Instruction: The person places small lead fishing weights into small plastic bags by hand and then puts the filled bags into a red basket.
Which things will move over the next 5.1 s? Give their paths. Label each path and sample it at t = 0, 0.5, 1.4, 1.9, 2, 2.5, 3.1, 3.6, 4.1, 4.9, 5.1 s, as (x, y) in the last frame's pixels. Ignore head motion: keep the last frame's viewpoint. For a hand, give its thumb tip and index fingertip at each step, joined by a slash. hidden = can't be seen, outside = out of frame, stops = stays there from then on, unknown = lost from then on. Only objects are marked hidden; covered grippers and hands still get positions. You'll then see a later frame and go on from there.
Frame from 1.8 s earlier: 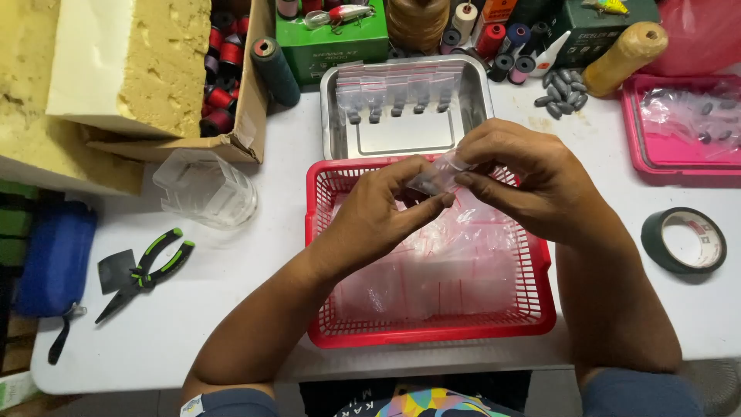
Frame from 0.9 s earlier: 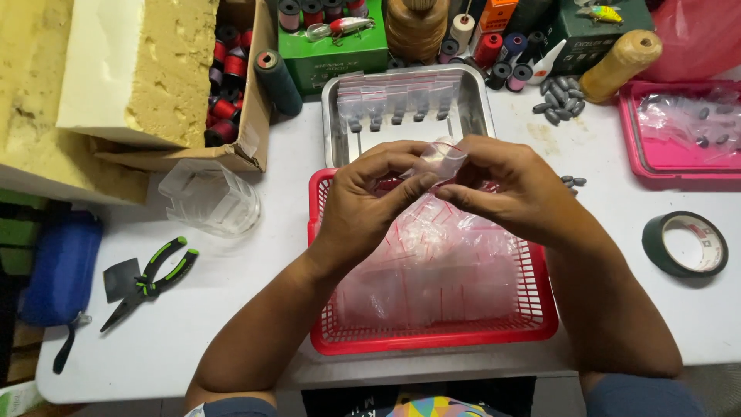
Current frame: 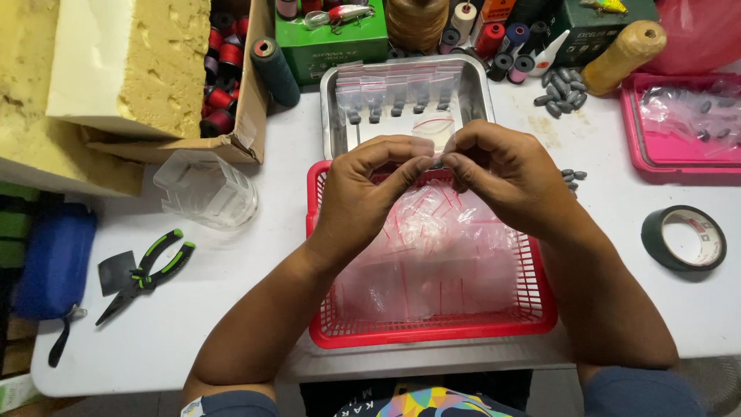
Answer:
small clear zip bag with a lead weight: (433, 142) (432, 142) (435, 151) (435, 148) (435, 146) (435, 144) (431, 144) (424, 152) (422, 145) (440, 147) (451, 147)
left hand: (429, 160)/(431, 152) (431, 158)/(432, 150) (427, 155)/(430, 147) (427, 156)/(428, 147) (427, 153)/(428, 145) (424, 156)/(420, 146) (421, 149)/(418, 146) (428, 160)/(417, 149) (429, 155)/(416, 144) (438, 156)/(425, 142) (449, 159)/(437, 140)
right hand: (448, 160)/(444, 161) (445, 159)/(440, 155) (442, 158)/(437, 147) (447, 151)/(443, 144) (446, 151)/(442, 143) (450, 147)/(445, 140) (436, 164)/(435, 153) (432, 163)/(428, 155) (429, 164)/(424, 154) (450, 161)/(447, 150) (458, 160)/(454, 147)

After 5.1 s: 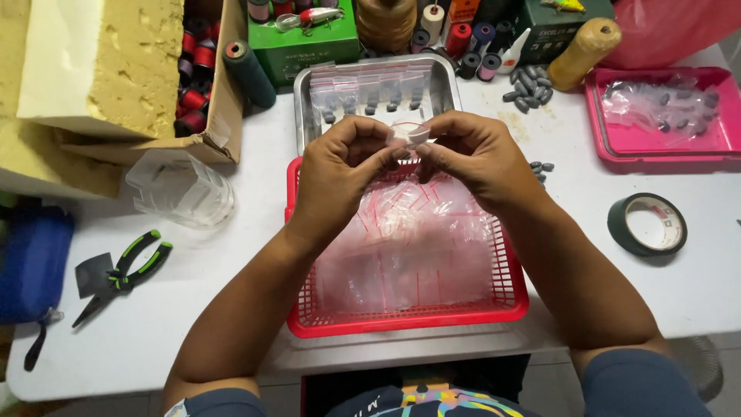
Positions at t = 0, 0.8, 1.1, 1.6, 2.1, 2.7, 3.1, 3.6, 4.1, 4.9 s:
small clear zip bag with a lead weight: (409, 137) (400, 124) (403, 127) (401, 125) (399, 132) (403, 127) (402, 132) stops
left hand: (406, 148)/(395, 131) (392, 130)/(390, 124) (394, 134)/(395, 127) (387, 132)/(390, 129) (395, 141)/(389, 136) (395, 144)/(384, 130) (392, 139)/(389, 133) (391, 142)/(390, 135) stops
right hand: (417, 149)/(413, 137) (416, 130)/(412, 125) (418, 133)/(414, 128) (419, 133)/(413, 130) (416, 137)/(412, 133) (420, 134)/(415, 129) (413, 137)/(408, 133) (416, 139)/(412, 134) (406, 153)/(403, 134) (417, 144)/(412, 139)

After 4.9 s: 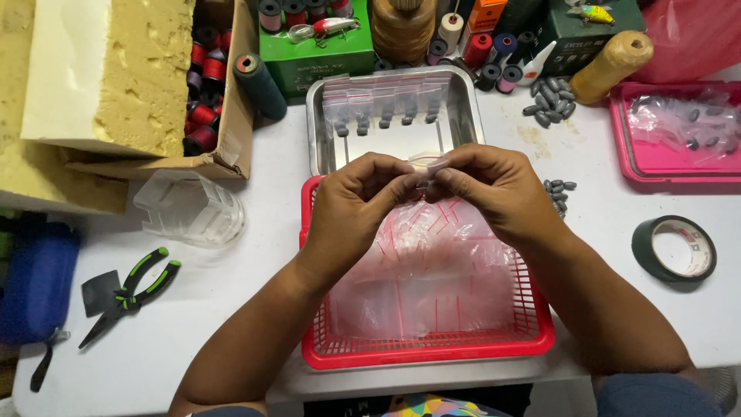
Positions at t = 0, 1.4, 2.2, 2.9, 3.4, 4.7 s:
small clear zip bag with a lead weight: (425, 169) (419, 158) (415, 157) (413, 157) (420, 162) (421, 169)
left hand: (420, 178)/(419, 170) (407, 161)/(406, 158) (409, 165)/(404, 158) (409, 166)/(402, 160) (415, 167)/(411, 164) (410, 173)/(411, 173)
right hand: (440, 174)/(433, 170) (428, 172)/(425, 155) (421, 181)/(419, 166) (426, 174)/(421, 157) (431, 171)/(428, 161) (425, 174)/(423, 171)

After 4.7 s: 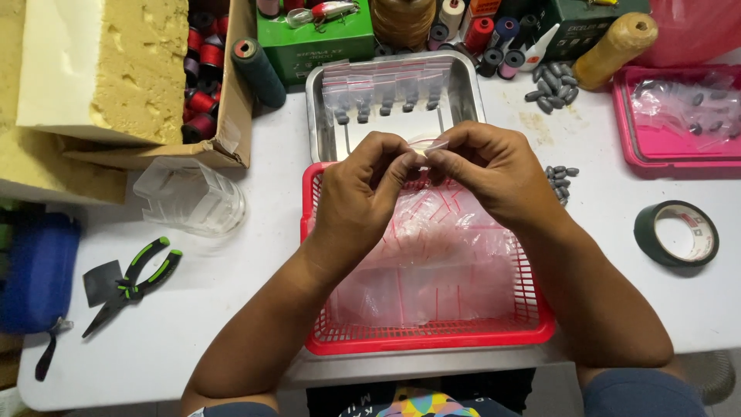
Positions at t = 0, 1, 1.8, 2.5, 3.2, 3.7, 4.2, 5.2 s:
small clear zip bag with a lead weight: (424, 152) (426, 142) (423, 139) (418, 146) (427, 146) (428, 145) (427, 148) (406, 138)
left hand: (413, 156)/(414, 156) (421, 164)/(415, 154) (412, 153)/(412, 145) (422, 160)/(419, 151) (425, 160)/(425, 154) (418, 158)/(421, 153) (418, 160)/(418, 150) (404, 145)/(401, 147)
right hand: (427, 158)/(425, 155) (430, 161)/(434, 158) (430, 158)/(428, 153) (425, 167)/(424, 156) (425, 162)/(426, 162) (432, 155)/(431, 158) (433, 150)/(430, 146) (549, 105)/(534, 109)

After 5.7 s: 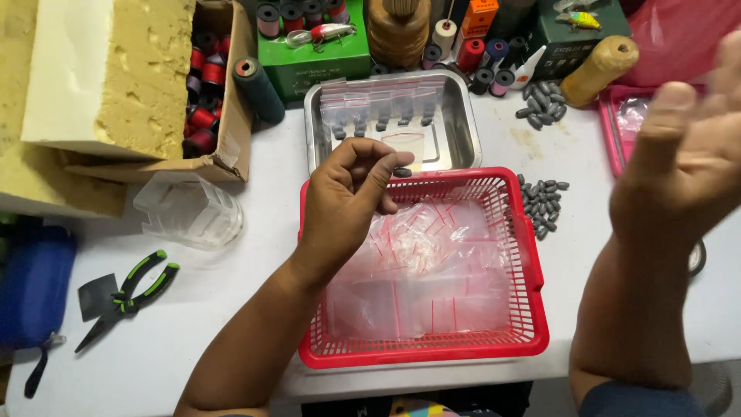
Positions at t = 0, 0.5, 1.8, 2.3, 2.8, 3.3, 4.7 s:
small clear zip bag with a lead weight: (402, 155) (403, 150) (406, 155) (405, 154) (402, 153) (396, 169) (414, 185)
left hand: (398, 157)/(397, 158) (396, 155)/(395, 156) (400, 159)/(402, 160) (398, 155)/(400, 158) (389, 156)/(389, 164) (382, 154)/(387, 172) (414, 174)/(404, 179)
right hand: (687, 91)/(691, 120) (733, 86)/(730, 11) (450, 167)/(476, 70) (482, 111)/(490, 127) (488, 102)/(496, 126) (452, 132)/(494, 60) (417, 191)/(412, 183)

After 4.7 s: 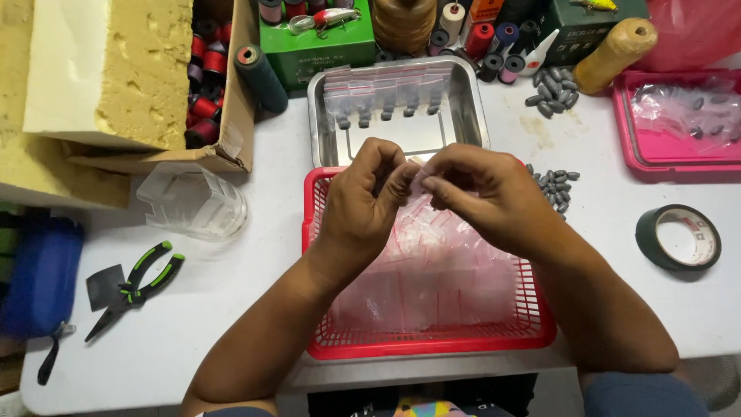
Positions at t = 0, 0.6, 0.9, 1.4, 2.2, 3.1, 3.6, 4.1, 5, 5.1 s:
small clear zip bag with a lead weight: (418, 180) (454, 146) (426, 181) (415, 158) (431, 152) (404, 145) (395, 154) (411, 164) (413, 154) (411, 153)
left hand: (418, 168)/(408, 174) (441, 188)/(340, 102) (447, 204)/(433, 157) (425, 167)/(428, 165) (418, 164)/(420, 156) (398, 153)/(397, 154) (411, 165)/(418, 154) (419, 171)/(419, 164) (409, 165)/(401, 165) (410, 167)/(403, 166)
right hand: (422, 186)/(416, 178) (463, 138)/(459, 138) (441, 171)/(434, 169) (430, 179)/(427, 175) (434, 167)/(429, 161) (526, 84)/(532, 110) (466, 164)/(453, 131) (494, 112)/(494, 117) (491, 124)/(463, 71) (494, 123)/(471, 65)

